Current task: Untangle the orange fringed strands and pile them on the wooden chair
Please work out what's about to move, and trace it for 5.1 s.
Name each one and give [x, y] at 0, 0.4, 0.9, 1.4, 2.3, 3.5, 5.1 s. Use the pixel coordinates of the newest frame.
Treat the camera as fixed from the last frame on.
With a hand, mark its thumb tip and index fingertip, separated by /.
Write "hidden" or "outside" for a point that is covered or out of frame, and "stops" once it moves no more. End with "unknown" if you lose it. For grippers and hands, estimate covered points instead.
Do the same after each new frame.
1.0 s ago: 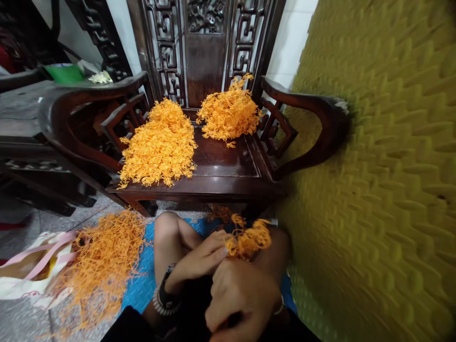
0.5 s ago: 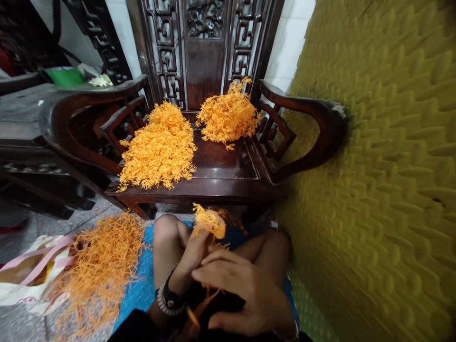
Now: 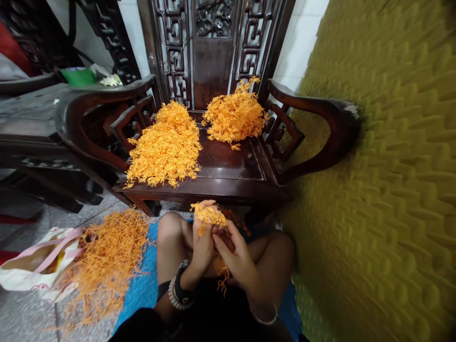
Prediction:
tangled orange fringed strand bunch: [212, 220] [216, 217] [211, 237] [209, 254] [198, 270] hidden [198, 250]
left hand: [212, 217]/[211, 210] [223, 219]/[223, 197] [208, 211]/[213, 221] [158, 197]/[166, 221] [86, 226]/[124, 266] [136, 91]/[149, 112] [149, 181]/[174, 195]
right hand: [213, 234]/[212, 223] [216, 222]/[214, 234] [219, 223]/[219, 243] [190, 256]/[204, 278] [211, 296]/[228, 320] unknown

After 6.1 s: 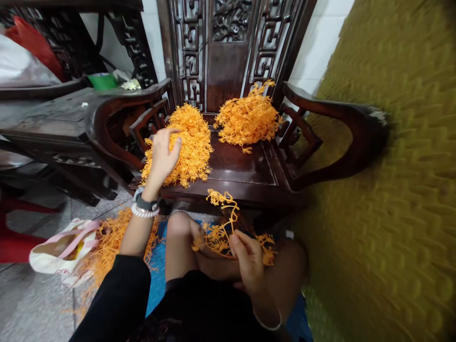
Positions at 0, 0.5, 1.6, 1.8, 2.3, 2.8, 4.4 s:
tangled orange fringed strand bunch: [228, 233] [222, 247] [235, 237] [227, 232] [220, 240] [235, 233] [200, 273]
left hand: [180, 141]/[180, 135] [215, 258]/[231, 224] [97, 196]/[98, 217] [179, 204]/[184, 211] [190, 202]/[188, 219] [184, 127]/[183, 127] [190, 287]/[195, 270]
right hand: [232, 232]/[236, 254] [228, 238]/[235, 260] [239, 239]/[243, 259] [236, 222]/[234, 240] [215, 241]/[219, 262] [239, 224]/[239, 241] [204, 142]/[206, 141]

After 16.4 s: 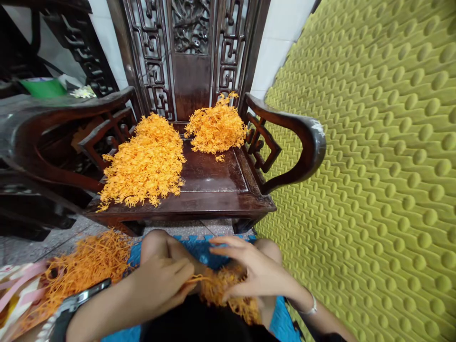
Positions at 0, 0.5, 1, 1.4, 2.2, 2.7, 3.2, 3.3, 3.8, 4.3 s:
tangled orange fringed strand bunch: [227, 288] [220, 287] [243, 281] [243, 270] [213, 236] [236, 259] [243, 211] [246, 213] [227, 228] [212, 293]
right hand: [221, 300]/[215, 265] [209, 325]/[208, 336] [254, 276]/[250, 289] [251, 225]/[242, 233] [213, 220]/[218, 232] [301, 229]/[303, 255] [285, 182]/[279, 200] [296, 178]/[290, 197] [242, 205]/[238, 214] [245, 247]/[256, 272]

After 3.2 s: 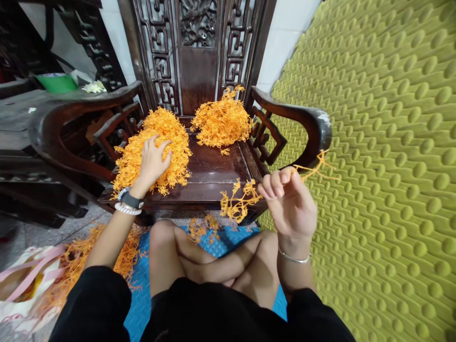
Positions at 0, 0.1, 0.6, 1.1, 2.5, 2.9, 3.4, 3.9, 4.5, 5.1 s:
tangled orange fringed strand bunch: [251, 195] [254, 196] [235, 212] [221, 269] hidden [258, 231] [244, 224] [227, 247] [208, 258] [202, 272]
left hand: [174, 150]/[171, 143] [186, 167]/[189, 164] [235, 232]/[233, 202] [215, 276]/[200, 287] [161, 294]/[149, 323] [167, 157]/[162, 155] [244, 248]/[246, 207] [217, 246]/[212, 253] [214, 258]/[222, 257] [210, 268]/[214, 258]
right hand: [292, 167]/[286, 184] [302, 162]/[296, 180] [250, 189]/[246, 198] [253, 228]/[262, 250] unknown

